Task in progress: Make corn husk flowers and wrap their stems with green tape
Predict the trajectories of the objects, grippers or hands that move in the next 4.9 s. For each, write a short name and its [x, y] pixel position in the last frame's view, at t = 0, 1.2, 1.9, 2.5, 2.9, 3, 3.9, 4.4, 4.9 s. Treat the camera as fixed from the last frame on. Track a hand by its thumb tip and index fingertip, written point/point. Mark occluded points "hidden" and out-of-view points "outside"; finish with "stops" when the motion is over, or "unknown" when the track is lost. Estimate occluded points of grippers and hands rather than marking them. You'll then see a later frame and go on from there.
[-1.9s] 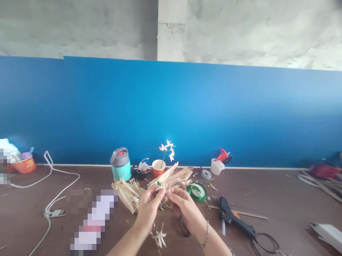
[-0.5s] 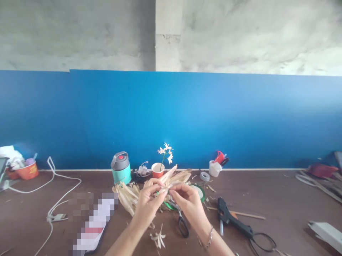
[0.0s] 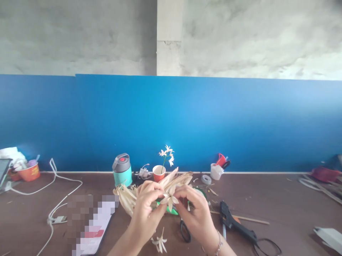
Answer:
corn husk flower with stem: [170, 198] [173, 199] [172, 200] [161, 192] [162, 193] [163, 193] [164, 194] [164, 194] [164, 197]
green tape: [171, 211] [172, 214] [160, 212] [167, 215] [172, 220] [171, 220] [167, 218] [167, 225] [165, 230]
left hand: [168, 198]/[168, 204] [169, 202]/[172, 205] [172, 207]/[175, 217] [170, 194]/[169, 193] [171, 197]/[169, 198] [170, 195]/[169, 198] [168, 194]/[169, 198] [169, 193]/[169, 200] [169, 197]/[168, 206]
right hand: [175, 199]/[173, 204] [172, 200]/[176, 208] [173, 201]/[174, 206] [174, 190]/[173, 196] [167, 198]/[170, 202] [168, 198]/[171, 200] [168, 196]/[170, 200] [172, 198]/[171, 203] [172, 203]/[169, 211]

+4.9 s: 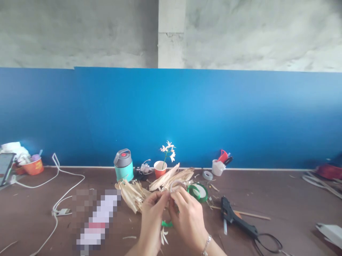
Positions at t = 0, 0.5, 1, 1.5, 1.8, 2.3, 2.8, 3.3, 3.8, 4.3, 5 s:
corn husk flower with stem: [165, 192] [163, 185] [167, 189] stops
green tape: [167, 224] [168, 210] [169, 211] [169, 210] [170, 212] [169, 218] [166, 225] [170, 215] [170, 213] [167, 218] [165, 209]
left hand: [171, 192]/[169, 201] [167, 187]/[167, 192] [170, 189]/[171, 196] [170, 188]/[171, 193] [171, 189]/[172, 193] [170, 189]/[170, 190] [169, 191]/[168, 198] [171, 191]/[169, 198] stops
right hand: [174, 198]/[170, 205] [171, 188]/[170, 198] [170, 195]/[174, 200] [172, 192]/[175, 200] [172, 191]/[177, 200] [173, 192]/[173, 197] [173, 198]/[168, 204] [173, 190]/[170, 196] [175, 193]/[172, 198] [173, 194]/[169, 198] [175, 195]/[175, 200]

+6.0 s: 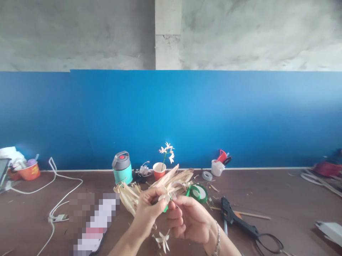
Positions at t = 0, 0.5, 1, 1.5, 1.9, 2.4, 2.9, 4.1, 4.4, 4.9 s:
corn husk flower with stem: [168, 193] [166, 190] [165, 191] [164, 192] [162, 189] [165, 190] [166, 190] [161, 189] [161, 188] [165, 189]
green tape: [166, 209] [167, 209] [163, 223] [161, 222] [166, 214] [168, 211] [168, 211] [167, 215] stops
left hand: [169, 196]/[169, 204] [169, 193]/[167, 200] [171, 193]/[168, 195] [170, 191]/[169, 194] [168, 189]/[169, 192] [173, 192]/[173, 197] [171, 192]/[170, 195] [168, 188]/[165, 190] [167, 189]/[166, 192] [172, 190]/[172, 196]
right hand: [174, 201]/[175, 207] [172, 194]/[174, 201] [174, 195]/[171, 204] [171, 197]/[166, 203] [171, 195]/[167, 194] [170, 194]/[173, 203] [170, 193]/[174, 201] [169, 194]/[171, 205] [168, 197]/[170, 204] [172, 192]/[173, 203]

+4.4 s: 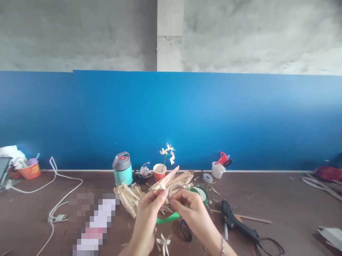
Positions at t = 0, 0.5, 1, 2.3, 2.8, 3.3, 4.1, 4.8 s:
corn husk flower with stem: [162, 190] [166, 191] [166, 194] [165, 193] [166, 194] [165, 198] [166, 194] [160, 187]
green tape: [168, 219] [169, 218] [168, 224] [169, 219] [168, 224] [166, 227] [170, 222] [166, 220]
left hand: [167, 191]/[166, 194] [173, 193]/[173, 199] [173, 194]/[170, 200] [169, 194]/[169, 200] [171, 195]/[169, 201] [173, 196]/[170, 204] [174, 196]/[173, 196] [166, 189]/[166, 191]
right hand: [169, 200]/[171, 206] [173, 195]/[174, 205] [177, 200]/[175, 206] [171, 196]/[172, 204] [173, 201]/[173, 206] [175, 205]/[172, 211] [174, 197]/[176, 202] [171, 196]/[167, 196]

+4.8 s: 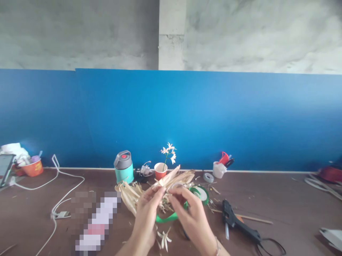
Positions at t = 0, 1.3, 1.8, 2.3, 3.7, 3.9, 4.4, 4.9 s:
corn husk flower with stem: [161, 186] [173, 193] [170, 192] [172, 194] [172, 197] [173, 198] [170, 195] [173, 198]
green tape: [167, 218] [171, 212] [169, 218] [169, 220] [172, 211] [173, 211] [170, 217] [174, 212]
left hand: [167, 188]/[167, 189] [177, 202]/[174, 200] [176, 197]/[171, 198] [179, 202]/[174, 203] [173, 206]/[176, 206] [175, 208]/[175, 207] [173, 205]/[169, 207] [174, 203]/[170, 208]
right hand: [172, 195]/[168, 194] [171, 197]/[175, 201] [172, 198]/[170, 195] [174, 197]/[177, 202] [173, 204]/[180, 210] [172, 204]/[176, 208] [173, 205]/[172, 201] [172, 203]/[175, 203]

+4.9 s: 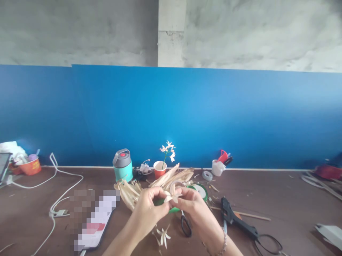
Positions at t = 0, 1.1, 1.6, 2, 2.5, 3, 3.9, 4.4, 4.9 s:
corn husk flower with stem: [172, 196] [166, 191] [166, 189] [164, 188] [165, 189] [164, 189] [161, 199] [163, 203] [162, 203]
green tape: [173, 210] [167, 217] [167, 215] [166, 215] [170, 223] [169, 224] [166, 239] [168, 238] [167, 245]
left hand: [174, 201]/[169, 206] [172, 194]/[168, 199] [169, 191]/[168, 197] [169, 190]/[168, 196] [170, 190]/[172, 194] [171, 191]/[172, 190] [166, 204]/[167, 206] [168, 208]/[167, 214] [168, 211]/[168, 215]
right hand: [171, 201]/[175, 201] [170, 196]/[170, 205] [169, 195]/[171, 200] [168, 194]/[170, 201] [170, 194]/[173, 201] [174, 198]/[173, 203] [167, 207]/[167, 210] [167, 209]/[171, 217] [170, 214]/[170, 222]

